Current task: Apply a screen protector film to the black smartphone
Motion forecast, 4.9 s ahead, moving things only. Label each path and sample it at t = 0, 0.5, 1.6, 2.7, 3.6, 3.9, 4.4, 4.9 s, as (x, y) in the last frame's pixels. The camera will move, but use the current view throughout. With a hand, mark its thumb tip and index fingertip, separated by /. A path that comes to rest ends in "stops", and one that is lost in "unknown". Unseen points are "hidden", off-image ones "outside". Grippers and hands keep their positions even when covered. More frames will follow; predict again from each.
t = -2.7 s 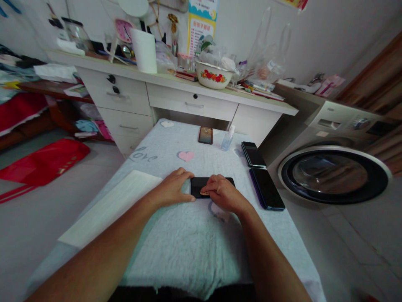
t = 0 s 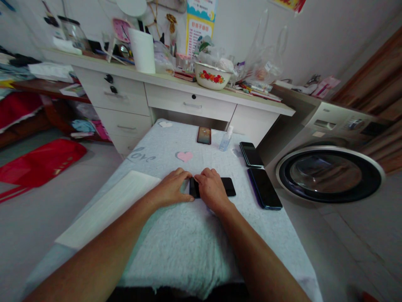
small orange cleaning cloth: hidden (199, 179) (208, 179) (230, 180) (219, 182) (218, 181) (213, 182) (207, 195)
right hand: (199, 180)/(195, 181) (202, 181)/(196, 181) (212, 180)/(206, 180) (232, 179)/(227, 179) (221, 182)/(215, 181) (222, 182)/(215, 180) (215, 183)/(208, 182) (210, 195)/(202, 197)

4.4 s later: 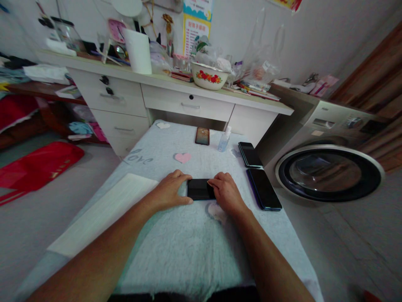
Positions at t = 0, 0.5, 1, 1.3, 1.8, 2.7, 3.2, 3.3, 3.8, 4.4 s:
small orange cleaning cloth: (211, 184) (205, 197) (206, 190) (208, 181) (202, 196) (215, 184) (218, 180) (216, 181) (209, 195) (218, 193)
right hand: (214, 185)/(207, 184) (208, 197)/(200, 199) (208, 190)/(202, 190) (210, 181)/(204, 181) (205, 195)/(198, 197) (216, 183)/(211, 183) (220, 180)/(215, 181) (218, 181)/(212, 181) (212, 194)/(205, 196) (220, 191)/(214, 194)

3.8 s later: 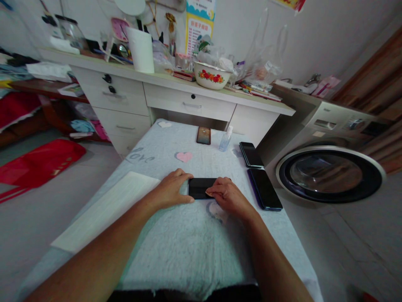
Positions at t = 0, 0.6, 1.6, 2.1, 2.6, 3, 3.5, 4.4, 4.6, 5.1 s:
small orange cleaning cloth: (210, 194) (219, 192) (226, 180) (223, 190) (225, 198) (228, 183) (227, 180) (232, 182) (233, 184) (230, 193)
right hand: (213, 193)/(206, 195) (221, 191)/(215, 193) (228, 179)/(223, 180) (225, 189)/(220, 190) (226, 196)/(222, 199) (228, 183)/(223, 183) (228, 178)/(225, 179) (234, 181)/(229, 181) (234, 184)/(229, 184) (232, 192)/(226, 193)

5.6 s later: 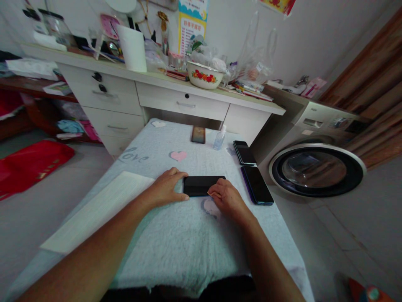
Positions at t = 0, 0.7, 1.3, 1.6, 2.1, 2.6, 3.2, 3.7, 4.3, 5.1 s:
small orange cleaning cloth: (212, 195) (226, 192) (226, 181) (226, 177) hidden hidden hidden hidden hidden (229, 194)
left hand: (188, 198)/(190, 177) (187, 198)/(189, 177) (188, 198)/(190, 177) (187, 197)/(190, 177) (187, 198)/(189, 177) (190, 201)/(191, 177) (190, 200)/(191, 179) (189, 197)/(192, 177) (189, 196)/(192, 176) (184, 181)/(190, 173)
right hand: (215, 194)/(208, 195) (231, 194)/(225, 193) (228, 181)/(223, 181) (227, 177)/(223, 178) (233, 187)/(229, 188) (234, 183)/(232, 186) (234, 182)/(231, 185) (236, 186)/(231, 182) (233, 187)/(228, 188) (231, 188)/(227, 186)

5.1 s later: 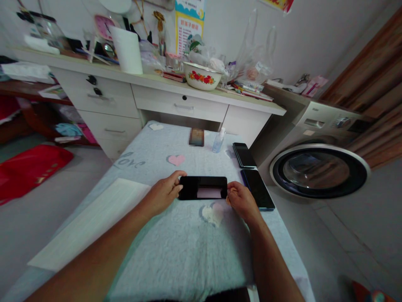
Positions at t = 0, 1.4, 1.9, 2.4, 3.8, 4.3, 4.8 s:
black smartphone with blue edges: (203, 188) (198, 183) (204, 183) (212, 194) (244, 195) (265, 195) (264, 191)
small orange cleaning cloth: (229, 200) (225, 205) (229, 204) (235, 198) (257, 228) (270, 222) (280, 218)
left hand: (181, 187)/(187, 178) (179, 183)/(184, 174) (183, 185)/(186, 179) (192, 208)/(195, 208) (236, 218)/(236, 212) (264, 215)/(260, 212) (265, 210)/(264, 212)
right hand: (230, 193)/(226, 191) (225, 195)/(221, 180) (231, 192)/(226, 176) (238, 180)/(231, 176) (254, 204)/(245, 191) unknown

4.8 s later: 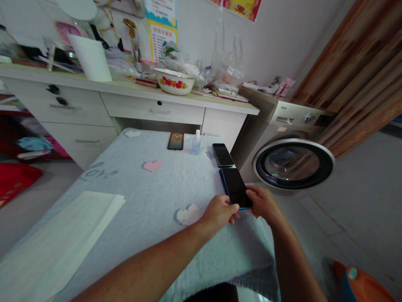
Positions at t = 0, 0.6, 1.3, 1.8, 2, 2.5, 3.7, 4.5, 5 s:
small orange cleaning cloth: (254, 211) hidden hidden hidden (224, 206) (198, 196) (201, 194) stops
left hand: (239, 206)/(239, 208) (239, 203)/(235, 209) (238, 204)/(230, 208) (228, 209)/(224, 205) (217, 214)/(216, 209) (114, 230)/(104, 206) (104, 235)/(89, 212) (105, 232)/(91, 211) (98, 229)/(91, 215)

